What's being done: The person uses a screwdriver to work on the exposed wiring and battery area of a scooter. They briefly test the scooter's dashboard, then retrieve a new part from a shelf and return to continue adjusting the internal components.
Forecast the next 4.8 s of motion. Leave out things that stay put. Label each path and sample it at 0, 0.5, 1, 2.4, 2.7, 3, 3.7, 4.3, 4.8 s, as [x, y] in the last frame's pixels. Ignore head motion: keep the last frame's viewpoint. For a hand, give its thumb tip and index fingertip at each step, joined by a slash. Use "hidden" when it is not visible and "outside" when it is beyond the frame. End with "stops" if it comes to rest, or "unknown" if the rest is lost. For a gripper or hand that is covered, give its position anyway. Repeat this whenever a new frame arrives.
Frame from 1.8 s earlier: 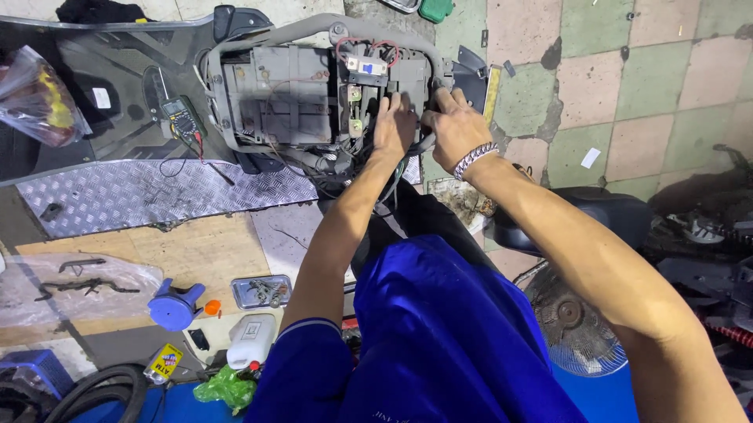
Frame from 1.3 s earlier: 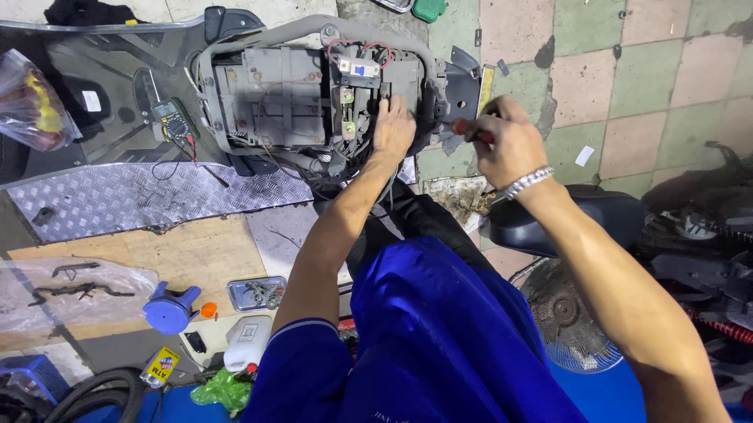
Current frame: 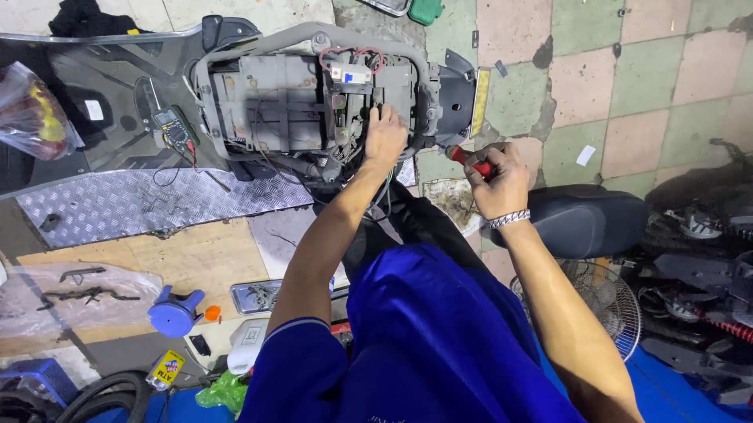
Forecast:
red-handled screwdriver: [459, 155] [462, 159] [459, 156] [479, 179] [480, 181] [479, 178] [480, 181] [444, 160] [427, 157]
left hand: [400, 126]/[397, 124] [396, 134]/[395, 123] [401, 125]/[398, 128] [410, 138]/[401, 144] [410, 143]/[403, 146] [411, 140]/[403, 145] [411, 143]/[405, 146] [406, 149]/[407, 155] [404, 137]/[401, 150]
right hand: [470, 170]/[475, 164] [474, 174]/[478, 168] [474, 172]/[482, 165] [490, 194]/[501, 188] [493, 196]/[500, 191] [492, 192]/[500, 187] [494, 197]/[500, 191] [451, 172]/[462, 166] [433, 169]/[439, 160]

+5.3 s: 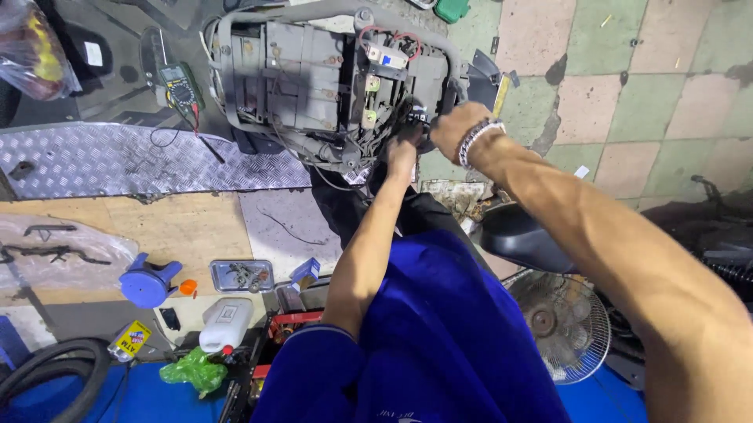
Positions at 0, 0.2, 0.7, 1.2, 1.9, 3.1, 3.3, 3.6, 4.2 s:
left hand: [421, 125]/[418, 136] [424, 132]/[416, 128] [414, 126]/[410, 123] [416, 123]/[412, 123] [418, 122]/[417, 120] [410, 111]/[404, 113] [416, 107]/[411, 103] [403, 104]/[398, 99] [408, 114]/[402, 120]
right hand: [458, 146]/[459, 148] [450, 142]/[459, 136] [431, 143]/[432, 143] [432, 135]/[442, 137] [422, 122]/[427, 111] [415, 121]/[412, 100] [419, 115]/[423, 99] [406, 111]/[425, 90] [406, 128]/[421, 95]

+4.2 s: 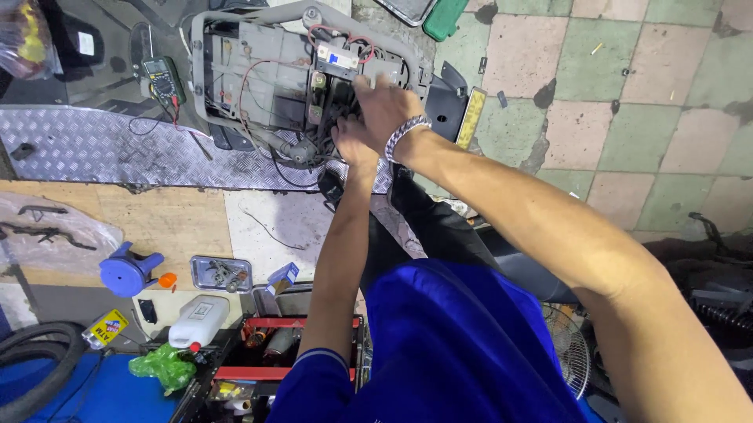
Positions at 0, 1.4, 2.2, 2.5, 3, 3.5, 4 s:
red-handled screwdriver: hidden [522, 63] [428, 88] [370, 146] [391, 132] [539, 42] [573, 37]
left hand: [369, 120]/[363, 126] [387, 129]/[376, 130] [353, 145]/[361, 151] [356, 159]/[363, 163] [361, 151]/[363, 151] [427, 46]/[434, 50] [419, 50]/[425, 55]
right hand: [347, 128]/[364, 96] [541, 74]/[552, 71] [412, 105]/[428, 101] [367, 159]/[374, 152] [381, 139]/[399, 136] [512, 68]/[522, 74] [552, 60]/[559, 63]

